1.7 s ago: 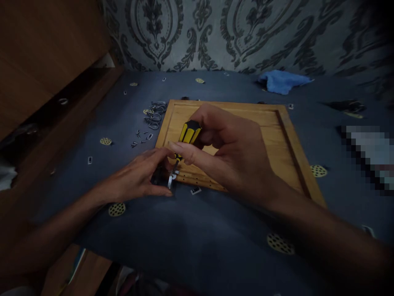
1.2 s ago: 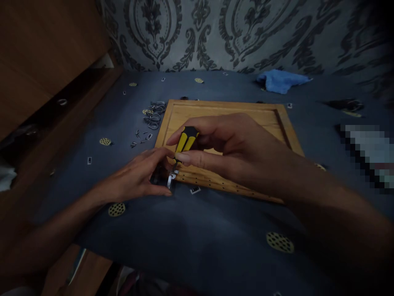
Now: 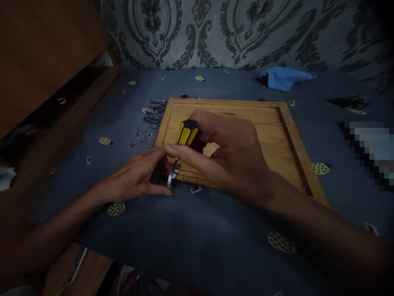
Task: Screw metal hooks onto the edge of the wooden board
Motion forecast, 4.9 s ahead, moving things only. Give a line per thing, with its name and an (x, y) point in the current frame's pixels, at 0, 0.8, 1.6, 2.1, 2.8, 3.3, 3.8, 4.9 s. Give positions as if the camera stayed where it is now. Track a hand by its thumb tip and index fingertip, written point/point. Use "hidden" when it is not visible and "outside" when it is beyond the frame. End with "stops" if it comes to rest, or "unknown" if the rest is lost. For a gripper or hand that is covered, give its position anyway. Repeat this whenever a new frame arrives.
right hand: (161, 145)/(192, 151) (167, 150)/(183, 155) (164, 144)/(191, 146) (164, 152)/(178, 148) (163, 144)/(193, 142) (165, 144)/(191, 147) (165, 149)/(187, 152) (166, 157)/(172, 153)

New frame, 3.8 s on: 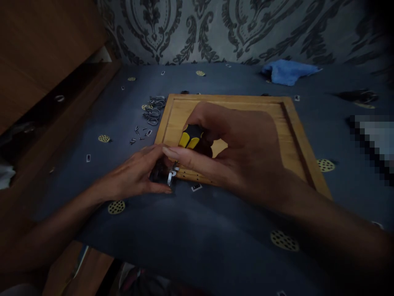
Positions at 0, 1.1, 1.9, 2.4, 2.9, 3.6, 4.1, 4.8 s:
yellow and black screwdriver: (187, 143) (184, 139) (192, 134) (187, 138) (184, 140) (185, 141) (193, 132) (185, 141)
left hand: (177, 188)/(175, 165) (177, 190)/(177, 160) (178, 191)/(176, 159) (178, 190)/(176, 163) (178, 189)/(179, 158) stops
right hand: (164, 146)/(187, 149) (165, 154)/(171, 150) (164, 134)/(199, 140) (164, 139)/(192, 144) (167, 151)/(170, 145) (165, 143)/(187, 141) (167, 134)/(193, 136) (161, 152)/(179, 147)

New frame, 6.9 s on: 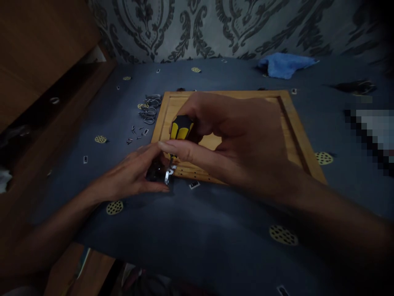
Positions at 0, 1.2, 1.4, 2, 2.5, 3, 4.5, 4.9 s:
yellow and black screwdriver: (179, 136) (174, 142) (175, 139) (177, 137) (176, 142) (181, 133) (167, 146) (171, 145)
left hand: (174, 187)/(174, 160) (174, 188)/(175, 158) (173, 188)/(174, 159) (175, 190)/(174, 162) (172, 187)/(177, 157) (173, 189)/(174, 159) (172, 189)/(171, 168) (174, 189)/(173, 161)
right hand: (159, 143)/(175, 143) (159, 147)/(168, 154) (154, 150)/(174, 156) (157, 140)/(182, 145) (152, 149)/(188, 153) (155, 135)/(190, 141) (154, 152)/(147, 143) (148, 153)/(168, 148)

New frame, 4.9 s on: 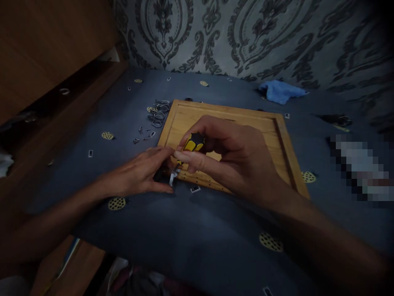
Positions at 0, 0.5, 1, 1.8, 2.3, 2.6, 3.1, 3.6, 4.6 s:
yellow and black screwdriver: (190, 150) (187, 149) (199, 140) (191, 145) (198, 146) (195, 153) (193, 154) (191, 155) (192, 150)
right hand: (169, 155)/(185, 153) (172, 158)/(183, 153) (178, 140)/(204, 145) (174, 148)/(194, 151) (180, 148)/(203, 150) (185, 152)/(196, 156) (180, 156)/(192, 155) (177, 156)/(189, 157) (169, 154)/(188, 156)

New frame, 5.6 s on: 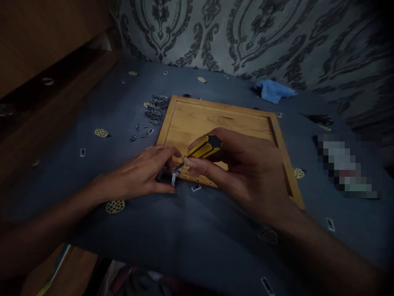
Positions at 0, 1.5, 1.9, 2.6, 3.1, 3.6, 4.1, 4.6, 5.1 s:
yellow and black screwdriver: (198, 151) (200, 154) (200, 154) (199, 151) (197, 151) (196, 151) (196, 153) (197, 154) (212, 143)
right hand: (178, 163)/(191, 160) (180, 162)/(201, 163) (179, 160)/(197, 159) (181, 164)/(198, 170) (179, 161)/(188, 162) (178, 160)/(190, 162) (179, 162)/(191, 166) (178, 167)/(192, 170) (190, 154)/(199, 154)

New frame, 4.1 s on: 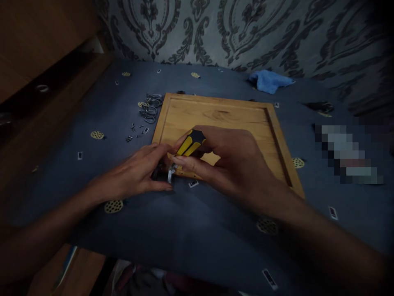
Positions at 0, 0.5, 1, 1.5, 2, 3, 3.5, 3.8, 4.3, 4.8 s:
yellow and black screwdriver: (187, 148) (188, 149) (200, 137) (194, 142) (190, 148) (213, 136) (211, 152) stops
right hand: (169, 158)/(182, 162) (168, 162)/(184, 165) (177, 149)/(188, 149) (175, 152)/(186, 157) (174, 157)/(188, 163) (208, 132)/(213, 130) (215, 151)/(214, 151) (191, 174)/(180, 174) (188, 178)/(174, 172) (184, 181)/(173, 178)

